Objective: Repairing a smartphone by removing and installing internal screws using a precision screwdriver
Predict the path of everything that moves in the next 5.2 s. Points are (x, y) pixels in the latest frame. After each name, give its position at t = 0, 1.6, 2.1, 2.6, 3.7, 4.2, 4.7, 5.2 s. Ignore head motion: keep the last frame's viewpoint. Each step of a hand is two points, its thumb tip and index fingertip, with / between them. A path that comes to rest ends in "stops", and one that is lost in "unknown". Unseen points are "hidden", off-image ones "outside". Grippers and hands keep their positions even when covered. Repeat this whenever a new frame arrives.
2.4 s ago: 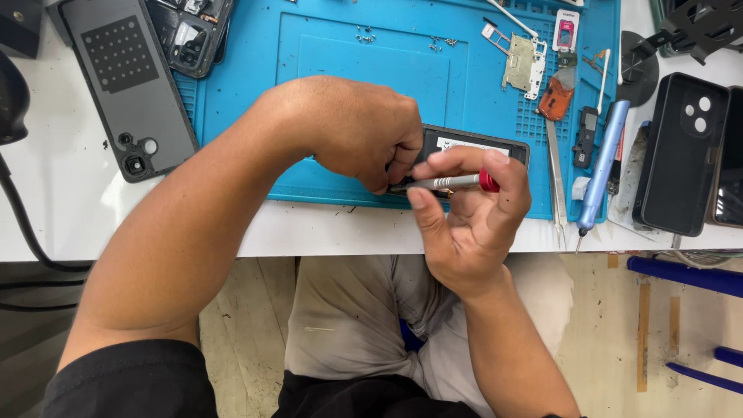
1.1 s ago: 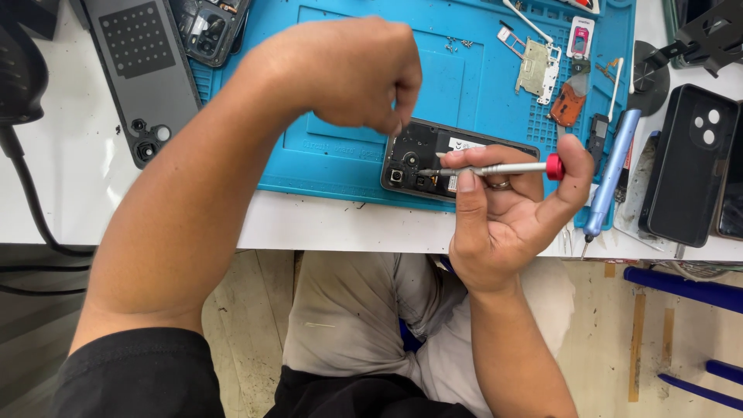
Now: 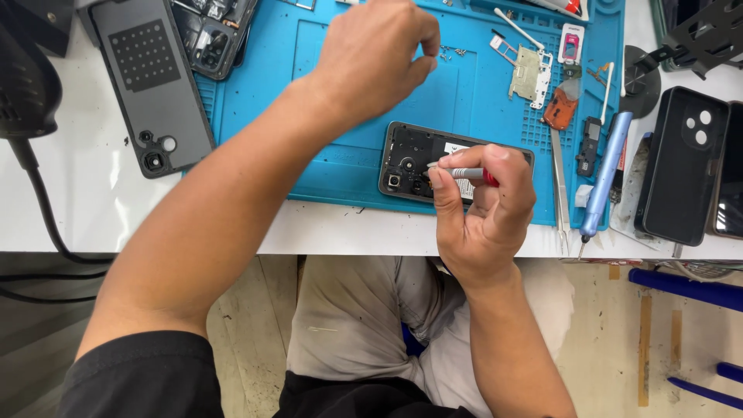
silver precision screwdriver with red cap: (467, 174) (487, 157) (488, 155) (488, 153) (463, 182) (476, 164) (487, 158) (470, 174)
left hand: (429, 58)/(424, 56) (374, 14)/(353, 25) unknown
right hand: (440, 172)/(485, 155) (462, 165)/(522, 126) (475, 160)/(532, 118) (496, 162)/(536, 115) (453, 178)/(472, 152) (463, 172)/(509, 136) (470, 165)/(534, 127) (456, 182)/(487, 160)

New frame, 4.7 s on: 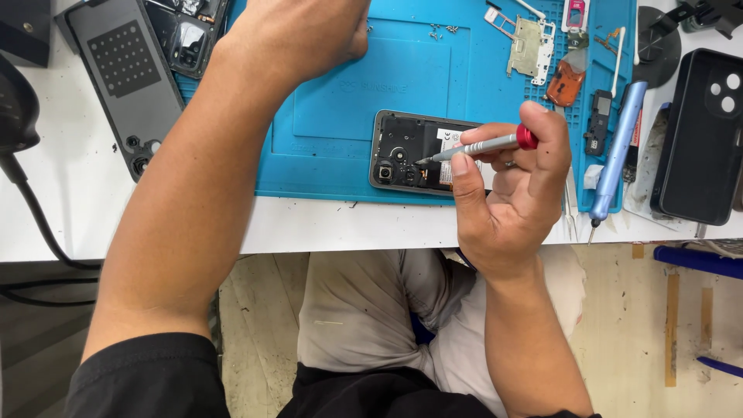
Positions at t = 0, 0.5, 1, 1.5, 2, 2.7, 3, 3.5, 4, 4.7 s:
silver precision screwdriver with red cap: (478, 147) (460, 166) (468, 160) (472, 158) (474, 157) (472, 151) stops
left hand: (340, 16)/(331, 31) (339, 15)/(320, 26) outside/(322, 6) (337, 28)/(355, 24) (338, 24)/(347, 25) (331, 23)/(315, 32) (329, 26)/(314, 34) (311, 6)/outside (336, 20)/(336, 19) (351, 16)/(348, 25)
right hand: (462, 156)/(527, 110) (446, 175)/(476, 150) (454, 171)/(503, 133) (455, 168)/(510, 130) (455, 168)/(517, 127) (454, 155)/(502, 119) (460, 156)/(513, 118) (458, 156)/(515, 117) stops

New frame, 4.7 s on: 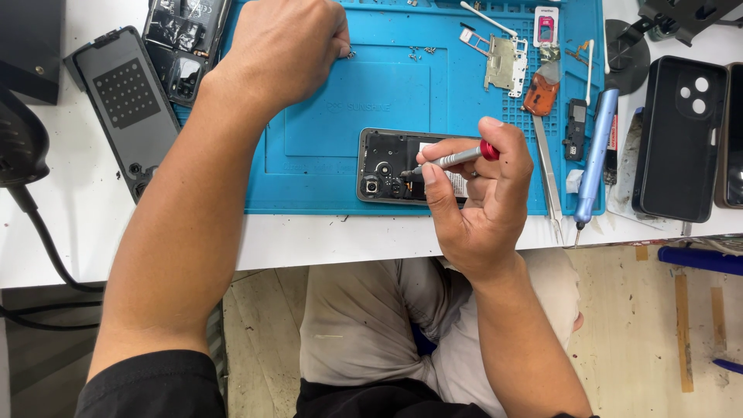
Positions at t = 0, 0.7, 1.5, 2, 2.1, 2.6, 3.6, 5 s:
silver precision screwdriver with red cap: (450, 160) (437, 157) (436, 159) (443, 153) (442, 155) (452, 154) (423, 136) (436, 122)
left hand: (334, 42)/(332, 50) (384, 155)/(392, 156) (384, 145)/(385, 156) (379, 162)/(393, 169) (380, 166)/(387, 170) (378, 169)/(379, 176) (267, 54)/(278, 64) (373, 138)/(387, 140)
right hand: (431, 169)/(481, 128) (425, 163)/(461, 121) (422, 174)/(467, 119) (430, 161)/(481, 110) (424, 163)/(480, 111) (434, 157)/(505, 111) (403, 139)/(455, 93) (425, 127)/(465, 75)

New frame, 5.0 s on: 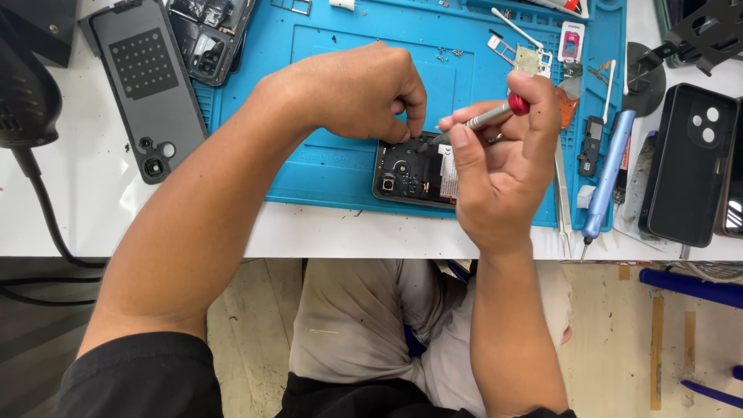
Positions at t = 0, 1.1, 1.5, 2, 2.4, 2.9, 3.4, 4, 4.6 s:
silver precision screwdriver with red cap: (474, 124) (482, 131) (485, 131) (482, 133) (472, 137) (477, 134) (487, 127) (476, 131) (457, 174)
right hand: (460, 128)/(511, 80) (470, 137)/(545, 88) (471, 138)/(545, 89) (470, 139)/(541, 92) (454, 138)/(515, 97) (467, 142)/(533, 93) (479, 126)/(546, 88) (473, 128)/(526, 93) (455, 178)/(466, 184)

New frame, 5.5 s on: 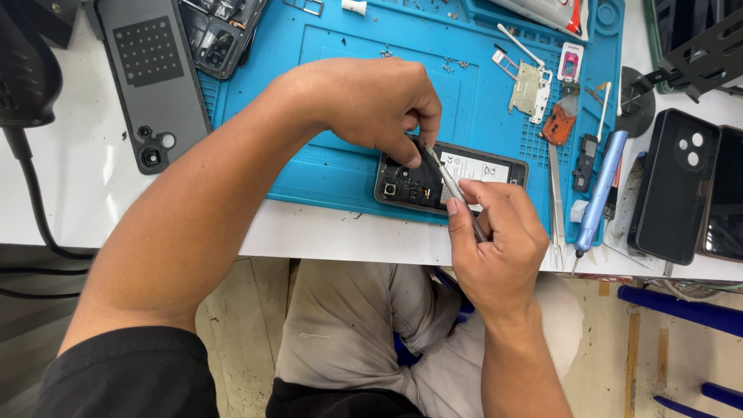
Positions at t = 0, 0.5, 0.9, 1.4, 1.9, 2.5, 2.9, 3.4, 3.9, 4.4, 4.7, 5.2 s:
silver precision screwdriver with red cap: (457, 195) (483, 184) (480, 181) (483, 178) (446, 132) (428, 141) (429, 142) (461, 118) (467, 119) (483, 124) (490, 121) (472, 117)
left hand: (410, 162)/(420, 151) (384, 73)/(389, 87) (354, 28)/(327, 45) (324, 36)/(323, 46) (305, 37)/(330, 42) (335, 46)/(342, 37) (393, 109)/(393, 96) (401, 130)/(412, 128) (403, 140)/(412, 139) (409, 144)/(424, 141) (411, 146)/(426, 140) (357, 34)/(360, 55)
right hand: (456, 198)/(463, 183) (482, 185)/(489, 181) (482, 179)/(486, 177) (483, 174)/(486, 173) (465, 121)/(470, 131) (437, 127)/(459, 105) (439, 130)/(457, 102) (454, 131)/(449, 94) (468, 122)/(453, 103) (465, 129)/(462, 121) (468, 129)/(468, 125) (455, 124)/(461, 118)

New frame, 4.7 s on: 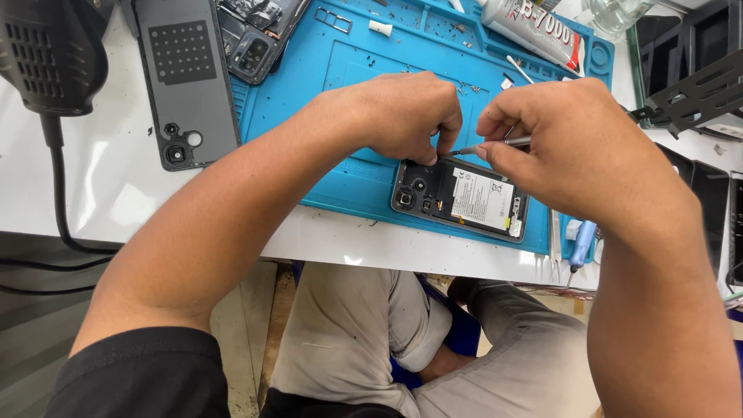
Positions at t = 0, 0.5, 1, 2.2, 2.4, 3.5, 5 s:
silver precision screwdriver with red cap: (506, 143) (490, 138) (480, 135) (428, 142) (424, 141) (433, 139) (471, 141)
left hand: (425, 160)/(439, 156) (379, 54)/(382, 73) (349, 41)/(360, 52) (402, 135)/(394, 97) (402, 134)/(390, 98) (404, 142)/(396, 118) (401, 136)/(406, 147)
right hand: (486, 149)/(485, 145) (474, 143)/(479, 138) (466, 141)/(462, 140) (435, 130)/(458, 130) (456, 132)/(433, 119) (462, 130)/(441, 114) (457, 149)/(458, 132)

